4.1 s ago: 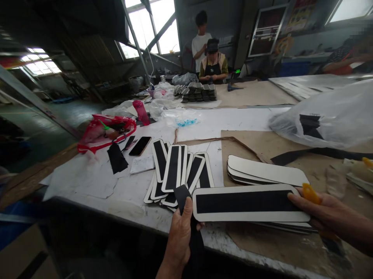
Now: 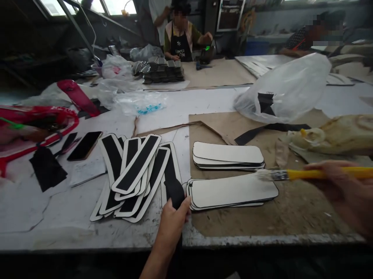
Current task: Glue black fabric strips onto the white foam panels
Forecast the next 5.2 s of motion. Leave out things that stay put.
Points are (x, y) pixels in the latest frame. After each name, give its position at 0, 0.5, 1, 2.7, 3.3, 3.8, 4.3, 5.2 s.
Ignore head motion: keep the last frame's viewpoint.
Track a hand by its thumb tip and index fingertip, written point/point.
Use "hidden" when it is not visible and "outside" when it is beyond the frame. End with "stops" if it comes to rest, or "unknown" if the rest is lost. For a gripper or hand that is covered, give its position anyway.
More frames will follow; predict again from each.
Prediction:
yellow-handled glue brush: (312, 174) (231, 196) (295, 188) hidden hidden (296, 200) (210, 188) (202, 186)
bunch of black fabric strips: (175, 194) (174, 198) (175, 196) hidden hidden (168, 219) (170, 196) (210, 213)
black fabric strip: hidden hidden hidden hidden hidden (275, 213) (223, 202) (221, 201)
left hand: (192, 195)/(189, 198) (192, 203)/(189, 209) (193, 202)/(189, 209) unknown
right hand: (310, 170)/(300, 171) (236, 186)/(231, 188) (292, 183)/(288, 182) (245, 212)/(239, 204) unknown

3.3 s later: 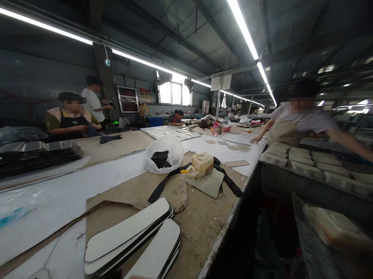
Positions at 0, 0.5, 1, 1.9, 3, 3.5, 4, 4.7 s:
yellow-handled glue brush: hidden (164, 240) outside outside (168, 223) (167, 224) (172, 211) (174, 214)
white foam panel: (156, 252) (156, 252) (156, 252) (156, 252) (156, 252) (156, 252) (156, 252) (148, 266)
black fabric strip: hidden (155, 266) outside outside outside outside (135, 275) (142, 268)

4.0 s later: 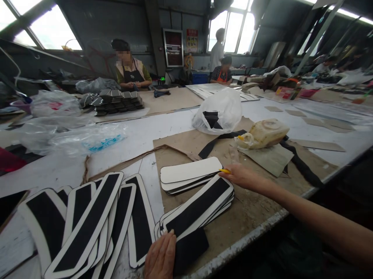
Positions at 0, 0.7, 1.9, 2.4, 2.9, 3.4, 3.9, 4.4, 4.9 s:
yellow-handled glue brush: (227, 172) (235, 177) (259, 198) (270, 219) (256, 203) (252, 210) (251, 206) (250, 204) (247, 204)
bunch of black fabric strips: (189, 248) (179, 249) (130, 277) (139, 263) outside outside outside outside outside
white foam panel: (197, 208) (203, 206) (200, 231) (217, 231) (209, 224) (196, 231) (200, 229) (203, 226) (200, 226)
black fabric strip: (197, 208) (203, 206) (200, 231) (217, 231) (209, 223) (196, 231) (200, 229) (203, 226) (200, 226)
left hand: (165, 263)/(174, 237) (162, 260)/(167, 238) (162, 262)/(156, 257) (162, 267)/(164, 248) outside/(154, 274) (156, 268)/outside (151, 271)/outside (144, 274)/outside (137, 274)/(146, 278)
right hand: (220, 174)/(226, 179) (218, 182)/(230, 183) (237, 192)/(242, 195) (246, 197)/(243, 198) (235, 197)/(238, 201) (228, 205)/(234, 206) (231, 206)/(235, 209) (229, 207)/(234, 210) (228, 206)/(232, 211)

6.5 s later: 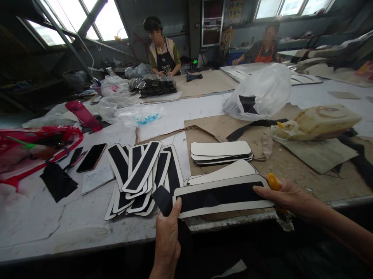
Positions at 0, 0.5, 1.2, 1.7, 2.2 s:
yellow-handled glue brush: (279, 198) (278, 196) (283, 194) (278, 196) (271, 191)
bunch of black fabric strips: (164, 201) (164, 203) (170, 205) (174, 206) (165, 208)
left hand: (180, 197)/(173, 190) (179, 198)/(173, 190) (184, 196)/(178, 195) (185, 201)/(183, 195) (171, 204)/(182, 197)
right hand: (253, 190)/(256, 195) (255, 190)/(254, 192) (263, 175)/(266, 188) (260, 181)/(264, 188) (249, 181)/(254, 187)

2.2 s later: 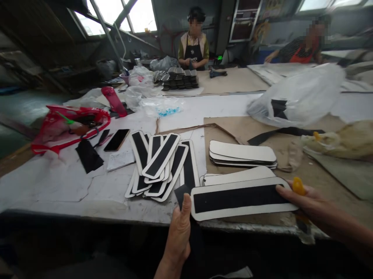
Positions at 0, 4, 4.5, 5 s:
yellow-handled glue brush: (301, 205) (368, 126) outside (321, 182)
white foam panel: (244, 198) hidden hidden (154, 150)
black fabric strip: (244, 198) hidden hidden (154, 150)
right hand: (274, 190)/(277, 197) (367, 118)/(366, 120) outside (331, 176)/(319, 177)

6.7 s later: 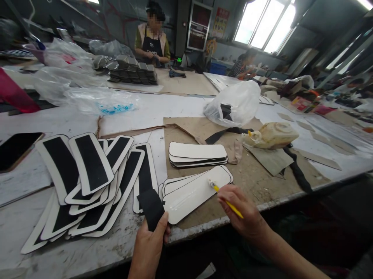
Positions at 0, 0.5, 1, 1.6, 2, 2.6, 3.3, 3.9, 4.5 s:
yellow-handled glue brush: (226, 199) (213, 212) (248, 187) (199, 233) (238, 204) (183, 193) (202, 192) (225, 174) (235, 168)
bunch of black fabric strips: (152, 209) (151, 209) (150, 210) (157, 239) (170, 252) (144, 210) (144, 207) stops
black fabric strip: hidden hidden hidden (174, 223) (225, 206) (192, 201) (193, 199) (196, 193) (198, 192)
left hand: (171, 210)/(167, 221) (167, 211)/(167, 225) (167, 211)/(167, 217) (179, 243)/(186, 248) (185, 260)/(186, 262) (164, 206)/(164, 208) (167, 202)/(164, 208) (169, 201)/(165, 210) (170, 201)/(162, 208)
right hand: (226, 198)/(219, 196) (212, 215)/(204, 212) (243, 187)/(240, 184) (174, 231)/(183, 232) (222, 187)/(225, 194) (176, 200)/(184, 202) (199, 197)/(202, 195) (218, 177)/(223, 177) (228, 168)/(230, 172)

